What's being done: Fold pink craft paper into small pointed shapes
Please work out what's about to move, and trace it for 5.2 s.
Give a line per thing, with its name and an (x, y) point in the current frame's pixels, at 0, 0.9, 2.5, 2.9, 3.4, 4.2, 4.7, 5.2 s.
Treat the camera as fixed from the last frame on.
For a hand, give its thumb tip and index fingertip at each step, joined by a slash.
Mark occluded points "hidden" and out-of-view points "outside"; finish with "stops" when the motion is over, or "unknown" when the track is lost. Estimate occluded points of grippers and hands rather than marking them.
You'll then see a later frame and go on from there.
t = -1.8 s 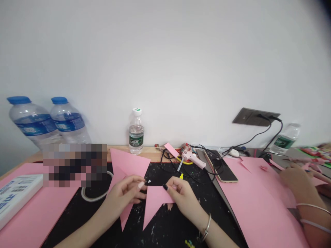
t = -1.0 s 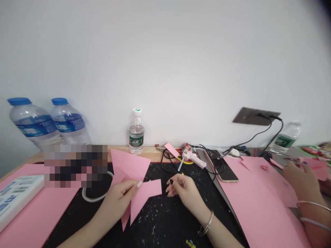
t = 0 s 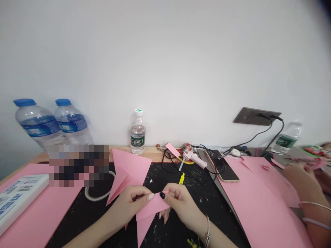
small folded pink paper: (149, 210) (156, 195) (159, 200) (157, 197) (154, 198) (153, 213) (152, 217) (156, 203)
left hand: (154, 195)/(153, 206) (150, 192)/(150, 174) (152, 197)/(151, 176) (152, 197)/(155, 184) (149, 192)/(152, 187) (154, 198)/(153, 207) (153, 201)/(152, 211) (148, 189)/(149, 196)
right hand: (162, 193)/(163, 201) (170, 182)/(172, 189) (170, 182)/(172, 175) (163, 194)/(163, 179) (164, 193)/(161, 188) (158, 199)/(161, 203) (158, 201)/(161, 207) (162, 189)/(166, 195)

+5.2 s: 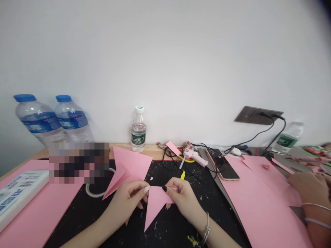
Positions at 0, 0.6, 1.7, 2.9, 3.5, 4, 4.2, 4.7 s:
small folded pink paper: (157, 200) (153, 212) (151, 195) (159, 202) (153, 190) (157, 188) (158, 190) (161, 195)
left hand: (149, 186)/(151, 193) (156, 195)/(153, 206) (147, 183)/(145, 194) (151, 215)/(162, 191) (147, 180)/(138, 161) (151, 190)/(154, 180) (150, 190)/(155, 187) (149, 196)/(157, 195)
right hand: (163, 186)/(167, 193) (160, 197)/(158, 202) (167, 183)/(166, 185) (167, 182)/(170, 190) (167, 185)/(167, 182) (164, 190)/(161, 184) (166, 188)/(162, 189) (163, 196)/(157, 196)

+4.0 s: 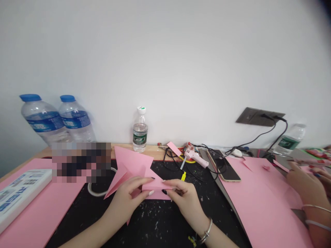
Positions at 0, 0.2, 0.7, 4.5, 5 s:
small folded pink paper: (157, 189) (158, 190) (161, 196) (161, 191) (161, 191)
left hand: (152, 190)/(155, 180) (151, 190)/(155, 187) (149, 195)/(158, 195) unknown
right hand: (165, 190)/(162, 185) (167, 188)/(163, 189) (164, 196)/(157, 196) unknown

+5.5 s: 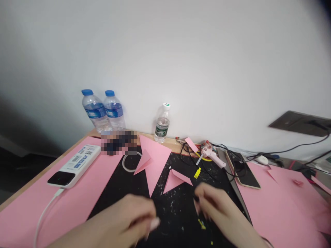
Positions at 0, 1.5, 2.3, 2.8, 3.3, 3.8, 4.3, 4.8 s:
small folded pink paper: (175, 179) (172, 177) (173, 175) (172, 180) (171, 179) (178, 170) (176, 174) (172, 173)
right hand: (198, 197)/(198, 207) (181, 172)/(179, 173) (184, 168)/(182, 173) (180, 171)/(178, 175) (182, 173)/(179, 178) (188, 165)/(186, 167) (184, 167)/(182, 167) (181, 172)/(180, 166)

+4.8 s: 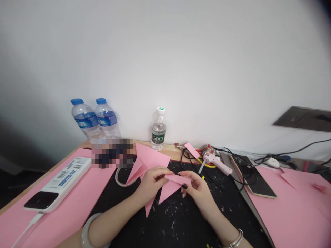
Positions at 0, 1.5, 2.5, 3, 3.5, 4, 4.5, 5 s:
small folded pink paper: (173, 185) (169, 191) (165, 203) (176, 188) (173, 192) (174, 195) (171, 191) (169, 215)
left hand: (168, 178)/(175, 175) (169, 180)/(170, 184) (168, 188)/(168, 195) (159, 175)/(160, 182) (164, 182)/(167, 173) (170, 232)/(177, 184) (164, 182)/(164, 187) (170, 202)/(171, 200)
right hand: (181, 183)/(180, 176) (181, 183)/(182, 188) (176, 192)/(176, 199) (187, 182)/(186, 190) (185, 185)/(184, 193) (182, 185)/(181, 184) (181, 186)/(182, 190) (178, 190)/(180, 200)

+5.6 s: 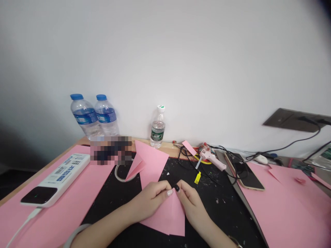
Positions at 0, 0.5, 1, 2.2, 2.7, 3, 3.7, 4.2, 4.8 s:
small folded pink paper: (168, 216) (167, 214) (167, 216) (167, 213) (164, 213) (163, 212) (165, 217) (166, 212) (168, 208)
left hand: (172, 189)/(169, 199) (170, 184)/(166, 198) (169, 184)/(162, 195) (169, 182)/(165, 194) (169, 182)/(162, 194) (168, 183)/(166, 194) (168, 183)/(163, 195) stops

